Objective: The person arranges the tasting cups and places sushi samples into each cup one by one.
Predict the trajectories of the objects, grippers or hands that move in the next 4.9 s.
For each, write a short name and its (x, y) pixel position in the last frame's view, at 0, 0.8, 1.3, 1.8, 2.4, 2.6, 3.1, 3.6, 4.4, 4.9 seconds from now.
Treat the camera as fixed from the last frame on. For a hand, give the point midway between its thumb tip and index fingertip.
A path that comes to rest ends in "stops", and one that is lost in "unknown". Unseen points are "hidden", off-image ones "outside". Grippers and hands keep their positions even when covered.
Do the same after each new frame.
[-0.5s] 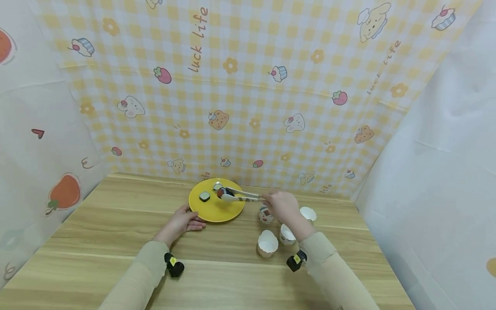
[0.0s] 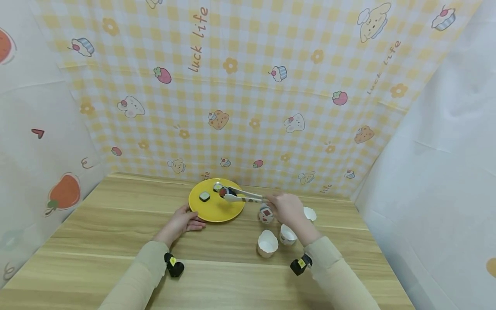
white patterned tongs: (248, 197) (254, 200) (260, 199) (267, 201) (276, 204) (279, 206) (291, 209) (301, 213) (314, 219) (323, 222)
red-topped seaweed sushi: (227, 193) (233, 193) (239, 190) (246, 190) (255, 191) (258, 193) (268, 193) (279, 194) (293, 199) (302, 202)
right hand: (263, 203) (272, 206) (278, 209) (286, 213) (295, 220) (298, 222) (307, 227) (317, 230) (330, 237) (338, 242)

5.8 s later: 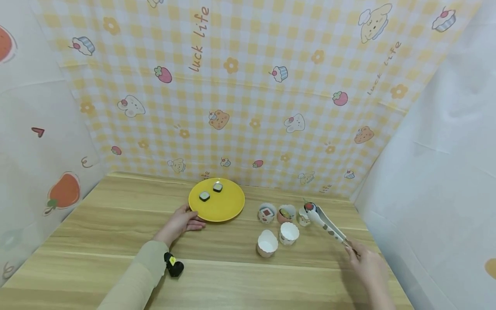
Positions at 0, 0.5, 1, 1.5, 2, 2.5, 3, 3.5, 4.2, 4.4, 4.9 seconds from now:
white patterned tongs: (329, 226) (329, 226) (329, 226) (330, 225) (330, 225) (329, 223) (329, 222) (324, 221) (315, 216) (309, 214) (295, 209)
right hand: (347, 247) (346, 246) (347, 246) (347, 245) (347, 244) (346, 241) (343, 240) (338, 238) (329, 231) (323, 228) (309, 221)

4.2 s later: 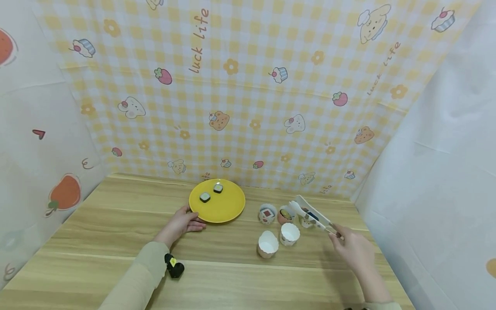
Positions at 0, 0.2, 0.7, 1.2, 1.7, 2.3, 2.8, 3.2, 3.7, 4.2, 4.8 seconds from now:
white patterned tongs: (315, 217) (309, 214) (296, 209) (283, 204) (271, 203) (258, 203) (247, 200) (241, 200) (234, 198) (228, 199) (225, 201)
right hand: (329, 232) (323, 229) (309, 222) (296, 214) (285, 212) (270, 209) (259, 206) (252, 205) (245, 203) (240, 206) (236, 207)

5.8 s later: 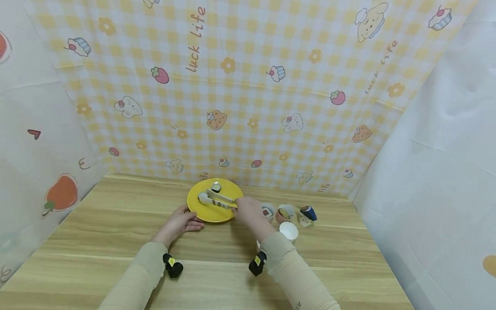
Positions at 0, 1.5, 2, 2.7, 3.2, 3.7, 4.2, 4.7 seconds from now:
white patterned tongs: (220, 201) (224, 201) (227, 200) (232, 200) (236, 202) (244, 206) (253, 211) (261, 215)
small cucumber sushi roll: (204, 196) (207, 196) (208, 194) (210, 192) (213, 195) (220, 198) (228, 202) (235, 206)
right hand: (230, 210) (237, 212) (239, 211) (245, 209) (252, 213) (260, 218) (272, 223) (281, 226)

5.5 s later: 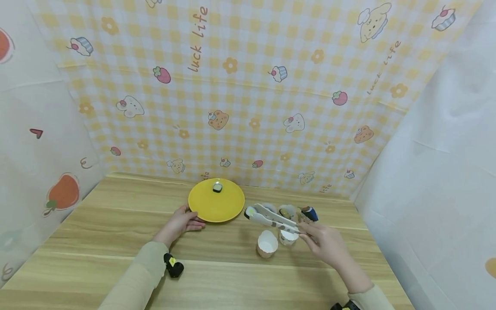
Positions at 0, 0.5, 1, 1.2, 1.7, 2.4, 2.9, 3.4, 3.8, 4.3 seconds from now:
white patterned tongs: (275, 220) (281, 226) (289, 233) (292, 236) (294, 242) stops
small cucumber sushi roll: (250, 213) (255, 217) (262, 225) (264, 228) (266, 233) (266, 236) (265, 236) (265, 235) (265, 234) (269, 242)
right hand: (297, 232) (303, 236) (312, 245) (313, 248) (316, 252) (315, 256) (313, 256) stops

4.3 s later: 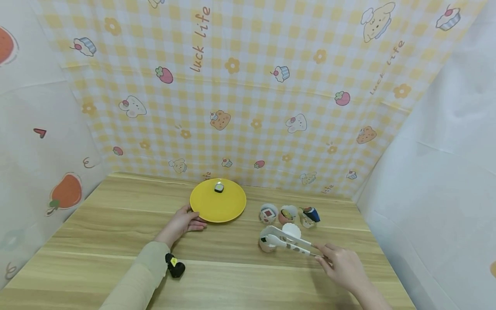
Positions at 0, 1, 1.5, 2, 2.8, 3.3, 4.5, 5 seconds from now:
white patterned tongs: (293, 242) (287, 233) (284, 226) (280, 217) (273, 203) (262, 198) (249, 194) (245, 192)
right hand: (313, 255) (306, 243) (301, 234) (296, 227) (287, 214) (275, 207) (258, 201) (255, 198)

